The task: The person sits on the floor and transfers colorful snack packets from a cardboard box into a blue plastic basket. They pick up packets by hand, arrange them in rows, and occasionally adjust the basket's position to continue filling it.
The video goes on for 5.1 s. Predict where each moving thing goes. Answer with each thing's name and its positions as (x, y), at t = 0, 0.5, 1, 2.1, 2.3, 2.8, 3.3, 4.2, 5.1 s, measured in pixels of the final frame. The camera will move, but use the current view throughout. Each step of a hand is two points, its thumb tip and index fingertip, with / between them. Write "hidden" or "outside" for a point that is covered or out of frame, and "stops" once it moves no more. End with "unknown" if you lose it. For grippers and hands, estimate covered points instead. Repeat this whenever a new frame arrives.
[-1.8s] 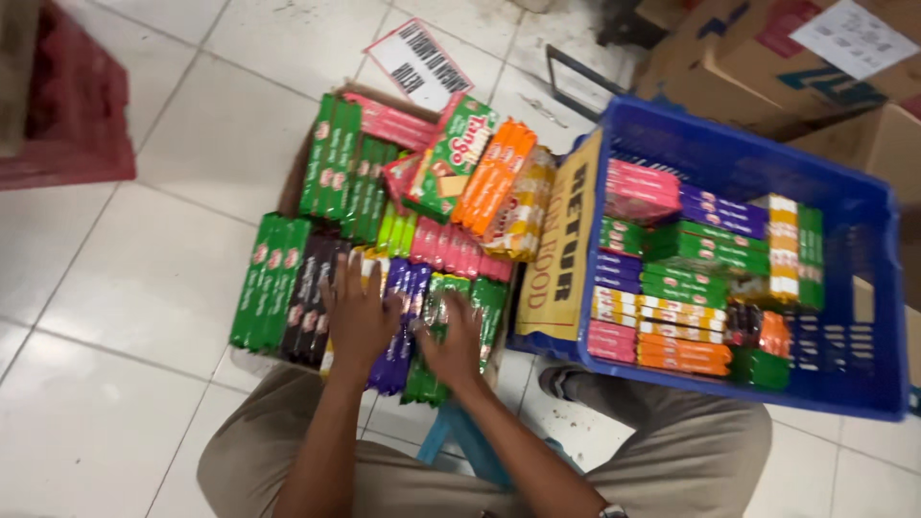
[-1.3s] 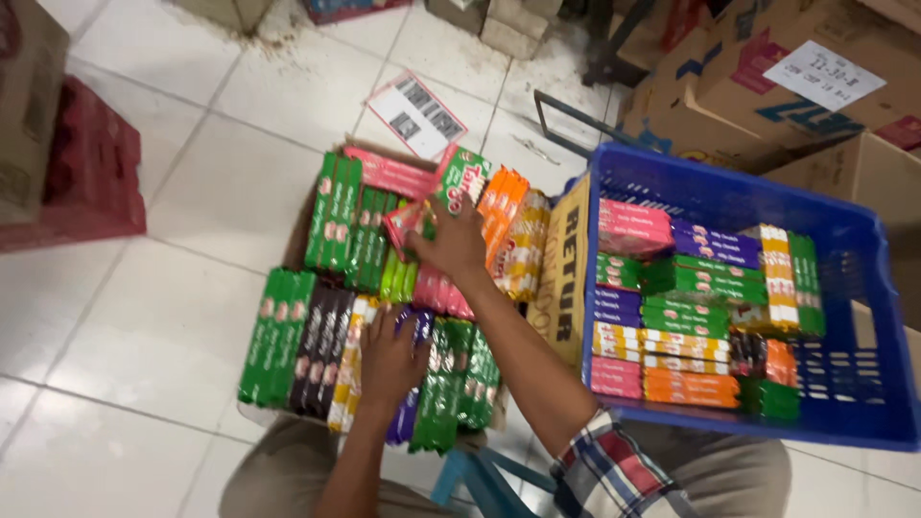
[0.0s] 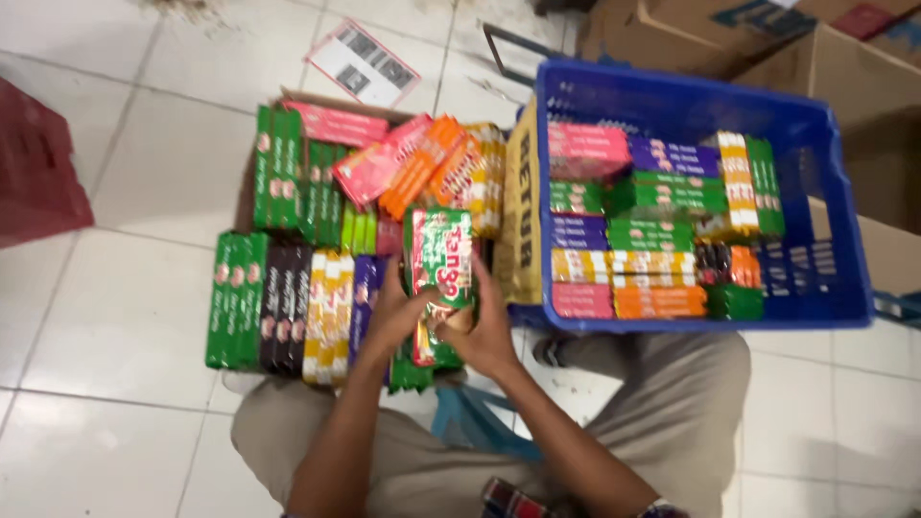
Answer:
bunch of green wafer packets: (440, 281) (477, 326) (455, 309) stops
bunch of orange wafer packets: (427, 167) (427, 167) (427, 167) (427, 167) (427, 167) (427, 167) (449, 145) (301, 137) (317, 147)
bunch of pink wafer packets: (378, 163) (378, 163) (378, 163) (378, 163) (378, 163) (378, 163) (378, 163) (378, 163) (408, 152)
left hand: (446, 293)/(408, 252) (417, 284)/(405, 274) (412, 294)/(402, 284) (306, 189)/(246, 161) (300, 200)/(261, 151) (326, 195)/(284, 153) (445, 188)/(420, 137) (329, 168)/(283, 141) (333, 182)/(300, 147)
right hand: (434, 323)/(473, 250) (461, 343)/(492, 285) (424, 340)/(449, 299) (363, 302)/(363, 261) (358, 301)/(360, 256) (358, 304)/(362, 265) (445, 324)/(444, 296) (400, 253)/(410, 229) (388, 224)/(387, 210)

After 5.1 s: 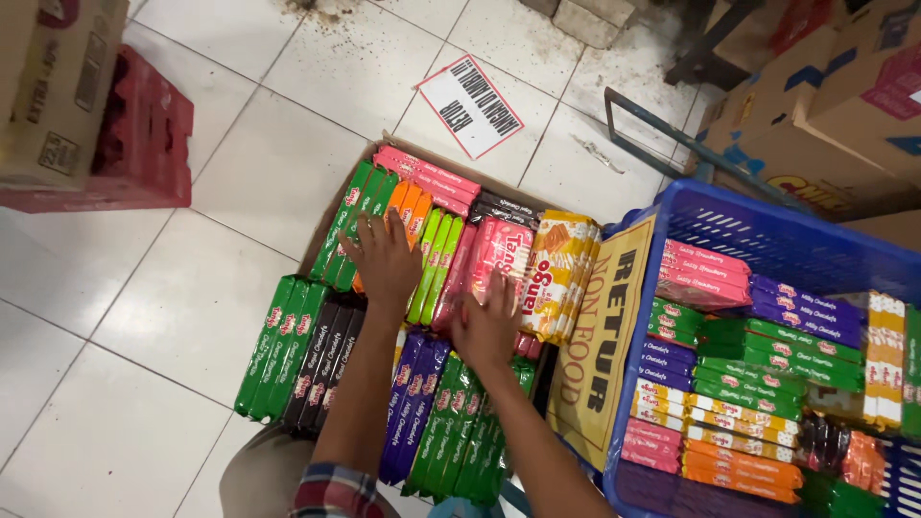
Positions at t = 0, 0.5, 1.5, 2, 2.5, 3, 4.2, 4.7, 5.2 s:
bunch of orange wafer packets: (407, 216) (396, 240) stops
bunch of pink wafer packets: (499, 262) (491, 270) (435, 261) stops
bunch of yellow-white wafer packets: (560, 276) (560, 276) (548, 259) (495, 275) (486, 267) (477, 276) stops
bunch of pink wafer packets: (705, 276) (705, 276) (705, 276) (705, 276) (705, 276) (705, 276) (786, 327) outside (586, 413)
blue plastic basket: (763, 367) (763, 367) (763, 367) (763, 367) (763, 367) (763, 367) (899, 420) outside outside
left hand: (413, 250)/(390, 213) (430, 292)/(388, 256) (422, 350)/(391, 313) (421, 345)/(393, 314) (439, 350)/(426, 320) (638, 463)/(650, 412) (672, 440)/(667, 412) outside/(657, 431) (608, 438)/(544, 340)
right hand: (457, 313)/(460, 297) (453, 305)/(496, 254) (503, 299)/(561, 266) (459, 302)/(518, 267) (442, 321)/(478, 281) (693, 462)/(700, 434) (793, 346)/(804, 297) outside (598, 472)/(636, 415)

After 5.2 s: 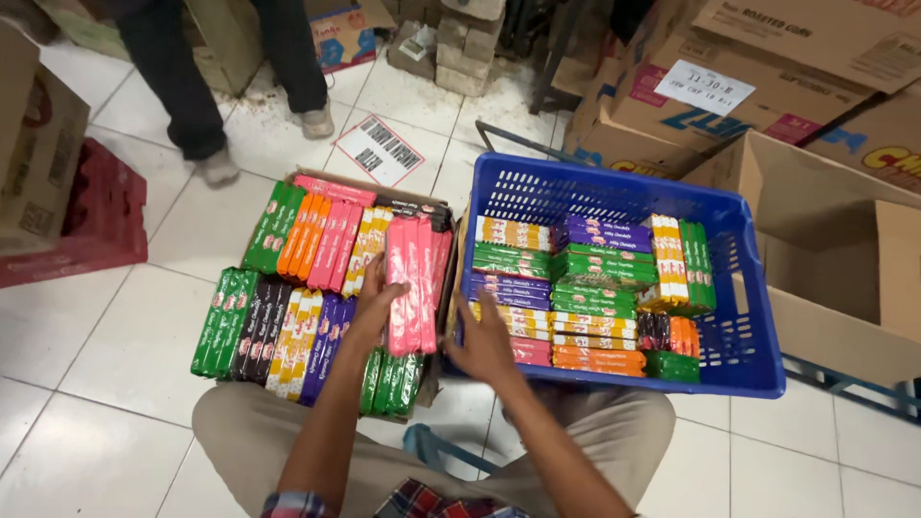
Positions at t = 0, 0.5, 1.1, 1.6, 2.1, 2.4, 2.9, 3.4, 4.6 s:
bunch of pink wafer packets: (410, 285) (424, 255) (411, 252) (403, 243) (398, 256) stops
bunch of green wafer packets: (607, 266) (607, 266) (607, 266) (607, 266) (607, 266) (607, 266) (619, 274) (534, 254) (434, 225)
blue plastic basket: (616, 273) (606, 263) (602, 254) (607, 259) (609, 266) (613, 277) (617, 276) (619, 280) (602, 254)
left hand: (418, 291)/(386, 253) (438, 260)/(407, 225) (432, 282)/(429, 243) (408, 278)/(418, 248) (451, 253)/(452, 231) (497, 314)/(493, 297) (496, 314)/(486, 302) (493, 315)/(489, 299) (450, 249)/(409, 216)
right hand: (444, 342)/(456, 293) (445, 338)/(450, 301) (443, 336)/(448, 297) (445, 334)/(448, 298) (455, 332)/(458, 302) (540, 308)/(550, 290) (586, 287)/(575, 251) (563, 287)/(574, 236) (427, 328)/(444, 293)

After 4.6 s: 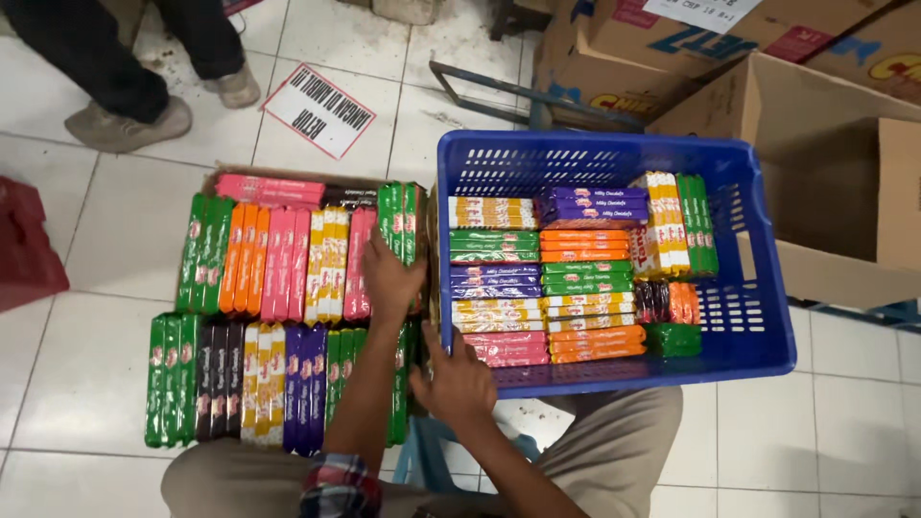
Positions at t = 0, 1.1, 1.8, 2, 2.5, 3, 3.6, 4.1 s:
bunch of green wafer packets: (401, 230) (401, 271) stops
bunch of purple wafer packets: (593, 206) (593, 206) (581, 209) (580, 210) (550, 233) (397, 327) (351, 170) (365, 191)
blue plastic basket: (609, 263) (628, 298) (622, 280) (628, 280) (636, 278) (648, 312) (598, 253) (589, 244)
left hand: (425, 258)/(370, 224) (456, 315)/(454, 279) (480, 334)/(463, 292) (478, 336)/(464, 295) (481, 334)/(468, 299) (424, 367)/(376, 299) (371, 204)/(366, 145) (388, 213)/(399, 177)
right hand: (414, 368)/(427, 322) (481, 367)/(478, 345) (594, 225)/(588, 184) (576, 230)/(586, 194) (568, 271)/(588, 216) (405, 367)/(415, 309) (402, 325)/(414, 308) (399, 316)/(406, 307)

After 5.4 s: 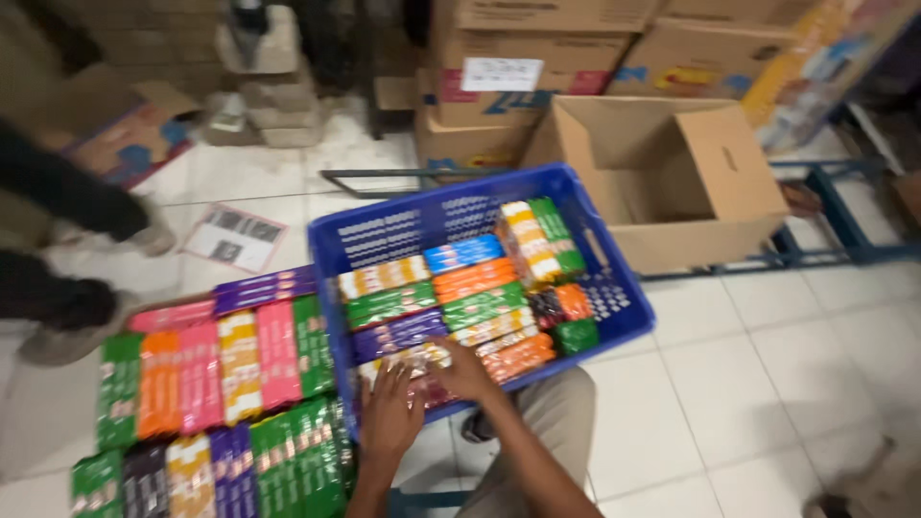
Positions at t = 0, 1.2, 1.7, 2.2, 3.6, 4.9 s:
bunch of yellow-white wafer packets: (528, 243) (513, 228) (516, 242) (376, 356) (162, 312) (166, 305)
blue plastic basket: (479, 295) (471, 291) (472, 294) (480, 284) (430, 269) (428, 267)
left hand: (421, 389)/(412, 365) (414, 390)/(404, 386) (418, 385)/(402, 388) (356, 388)/(334, 354) (172, 325)/(179, 301) (127, 295)/(111, 306)
right hand: (429, 361)/(424, 338) (510, 253)/(528, 221) (517, 245)/(533, 212) (386, 363)/(404, 322) (310, 390)/(315, 359) (316, 382)/(320, 354)

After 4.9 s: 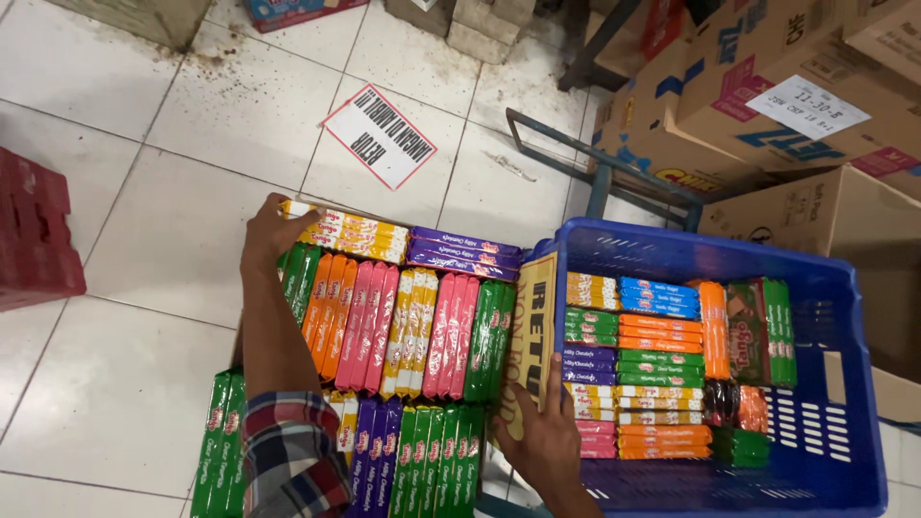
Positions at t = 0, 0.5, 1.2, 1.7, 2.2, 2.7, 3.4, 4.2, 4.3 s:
bunch of green wafer packets: (766, 331) (766, 331) (766, 331) (766, 331) (766, 331) (766, 331) (760, 316) (663, 489) outside
blue plastic basket: (698, 367) (699, 357) (706, 365) (742, 392) (785, 433) (729, 413) (746, 415) (750, 433) (750, 433)
left hand: (321, 211)/(289, 207) (325, 213)/(301, 214) (343, 223)/(334, 195) (395, 271)/(374, 235) (522, 414)/(519, 374) (681, 488)/(658, 474) (681, 486)/(649, 480) outside/(615, 474) outside/(547, 507)
right hand: (499, 418)/(512, 387) (501, 417)/(513, 384) (492, 414)/(510, 377) (496, 414)/(511, 381) (548, 408)/(557, 379) (731, 395)/(751, 375) (742, 339)/(774, 321) (677, 507)/(687, 456) outside/(618, 488)

